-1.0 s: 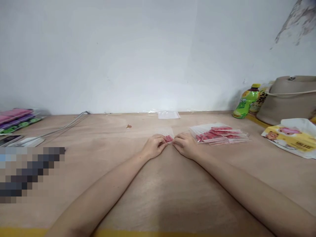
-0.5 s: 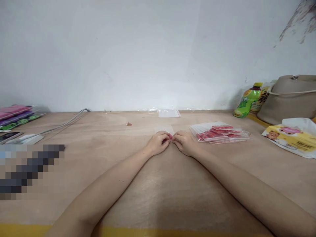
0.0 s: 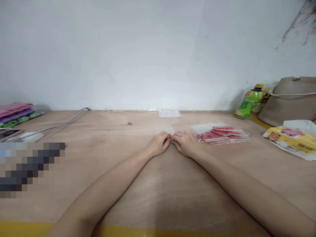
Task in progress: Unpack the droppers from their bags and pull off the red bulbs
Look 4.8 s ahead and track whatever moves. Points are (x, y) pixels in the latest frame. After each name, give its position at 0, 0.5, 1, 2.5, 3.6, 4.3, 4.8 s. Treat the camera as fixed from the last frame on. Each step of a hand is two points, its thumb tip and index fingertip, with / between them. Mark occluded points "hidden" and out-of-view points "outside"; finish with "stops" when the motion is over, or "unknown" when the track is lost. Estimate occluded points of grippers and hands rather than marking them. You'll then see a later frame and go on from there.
clear zip bag: (167, 133) (167, 134) (168, 140) (167, 140) (158, 135) (159, 134) (162, 145)
droppers with red bulbs: hidden hidden hidden (170, 139) (185, 133) (186, 135) (185, 130)
droppers with red bulbs: hidden hidden hidden hidden (160, 136) (161, 135) (166, 147)
left hand: (169, 140)/(170, 142) (166, 134)/(167, 135) (169, 140)/(170, 138) (168, 143)/(171, 137) (160, 137)/(157, 132) (159, 138)/(157, 133) (164, 150)/(165, 141)
right hand: (173, 141)/(172, 143) (174, 145)/(173, 147) (180, 137)/(178, 137) (174, 142)/(173, 141) (185, 138)/(179, 135) (189, 137)/(182, 132) (173, 145)/(172, 140)

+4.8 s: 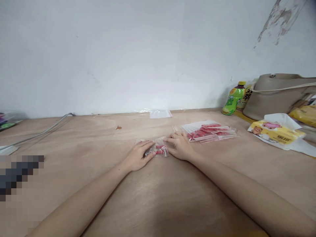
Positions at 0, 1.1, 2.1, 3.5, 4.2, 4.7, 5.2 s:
clear zip bag: (154, 148) (154, 146) (135, 140) (97, 146) stops
clear zip bag: (201, 128) (201, 128) (201, 128) (155, 142) (145, 151) stops
droppers with red bulbs: (157, 149) (167, 143) (173, 134) hidden (174, 135) stops
left hand: (156, 153)/(156, 143) (155, 152)/(154, 139) (147, 144)/(146, 138) (132, 134)/(135, 129) (155, 152)/(158, 143) (155, 152)/(163, 150) (157, 151)/(161, 152)
right hand: (164, 147)/(163, 142) (169, 147)/(167, 146) (170, 142)/(172, 141) (166, 129)/(168, 133) (162, 159)/(161, 155) (162, 156)/(162, 158) (162, 153)/(161, 155)

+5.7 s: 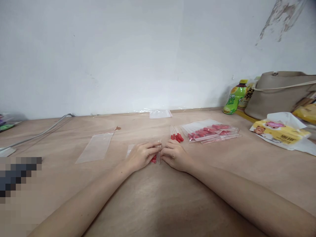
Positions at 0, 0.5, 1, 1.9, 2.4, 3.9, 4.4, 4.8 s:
left hand: (155, 152)/(162, 152) (156, 151)/(160, 153) (157, 151)/(161, 151) (157, 149)/(165, 145) (154, 150)/(162, 150) (149, 146)/(155, 142) (147, 161)/(149, 145) (147, 161)/(150, 147)
right hand: (162, 154)/(162, 158) (162, 154)/(162, 157) (162, 155)/(163, 158) (163, 149)/(161, 153) (163, 149)/(164, 153) (160, 152)/(156, 153) (157, 158)/(158, 149) (158, 156)/(155, 153)

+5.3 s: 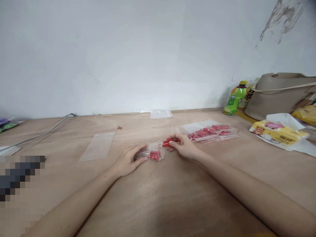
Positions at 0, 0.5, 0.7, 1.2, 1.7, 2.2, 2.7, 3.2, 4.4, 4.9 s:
clear zip bag: (150, 152) (147, 149) (148, 149) (148, 149) (148, 155) (149, 154) (149, 154) (152, 152) (142, 147) (145, 159)
droppers with red bulbs: (166, 143) (171, 129) (169, 133) (170, 136) stops
droppers with red bulbs: (153, 155) (150, 151) (150, 152) (151, 152) (153, 157) (157, 153) (159, 153) (165, 143) (162, 136) (163, 137)
left hand: (146, 158)/(148, 146) (146, 156)/(148, 146) (146, 156)/(148, 147) (146, 157)/(148, 147) (147, 158)/(151, 147) (148, 159)/(153, 147) (148, 159)/(153, 147) (146, 159)/(152, 148) (145, 160)/(150, 150) (141, 159)/(146, 153)
right hand: (168, 142)/(167, 140) (177, 131)/(170, 127) (170, 140)/(167, 138) (170, 145)/(167, 144) (160, 165)/(157, 154) (162, 158)/(160, 153) (162, 159)/(161, 153) (170, 139)/(169, 137) (161, 144)/(160, 140) (160, 173)/(153, 160)

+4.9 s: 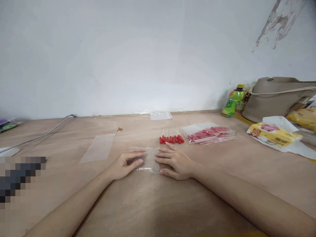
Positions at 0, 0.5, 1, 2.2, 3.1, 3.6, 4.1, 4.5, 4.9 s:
clear zip bag: (146, 161) (145, 159) (113, 139) (102, 145) stops
clear zip bag: (202, 132) (200, 132) (197, 122) (154, 164) (156, 163) (155, 164) (153, 163) (150, 166) (150, 177)
left hand: (142, 160)/(147, 154) (142, 153)/(138, 149) (107, 138)/(103, 138) (156, 161)/(163, 155) (163, 161)/(167, 158) (161, 160)/(163, 161) (158, 160)/(157, 162) (155, 158)/(157, 162) (154, 154)/(153, 156)
right hand: (160, 174)/(154, 161) (200, 140)/(194, 137) (202, 115)/(203, 116) (164, 164)/(167, 151) (167, 165)/(167, 151) (167, 163)/(166, 161) (165, 161)/(165, 167) (167, 160)/(165, 163) (170, 154)/(164, 152)

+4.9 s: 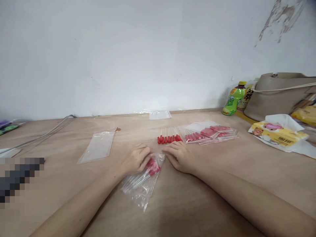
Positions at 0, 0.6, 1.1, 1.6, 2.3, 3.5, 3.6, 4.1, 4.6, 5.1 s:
clear zip bag: (144, 179) (156, 168) (162, 161) stops
droppers with red bulbs: hidden hidden (156, 157) (156, 156) (158, 156) (149, 154) (147, 153) (129, 134) (151, 138) (153, 139)
left hand: (151, 154)/(150, 157) (147, 157)/(150, 157) (157, 157)/(158, 156) (156, 157)/(155, 157) (155, 159)/(159, 156) (151, 158)/(156, 155) (149, 157)/(153, 154) (131, 136)/(130, 133) (154, 142)/(155, 136) (157, 146)/(155, 138)
right hand: (167, 154)/(162, 153) (162, 172)/(160, 160) (169, 162)/(158, 156) (168, 158)/(160, 153) (174, 164)/(169, 155) (174, 163)/(169, 153) (174, 163)/(169, 153) (174, 164)/(168, 152) (174, 164)/(167, 154) (174, 167)/(166, 156)

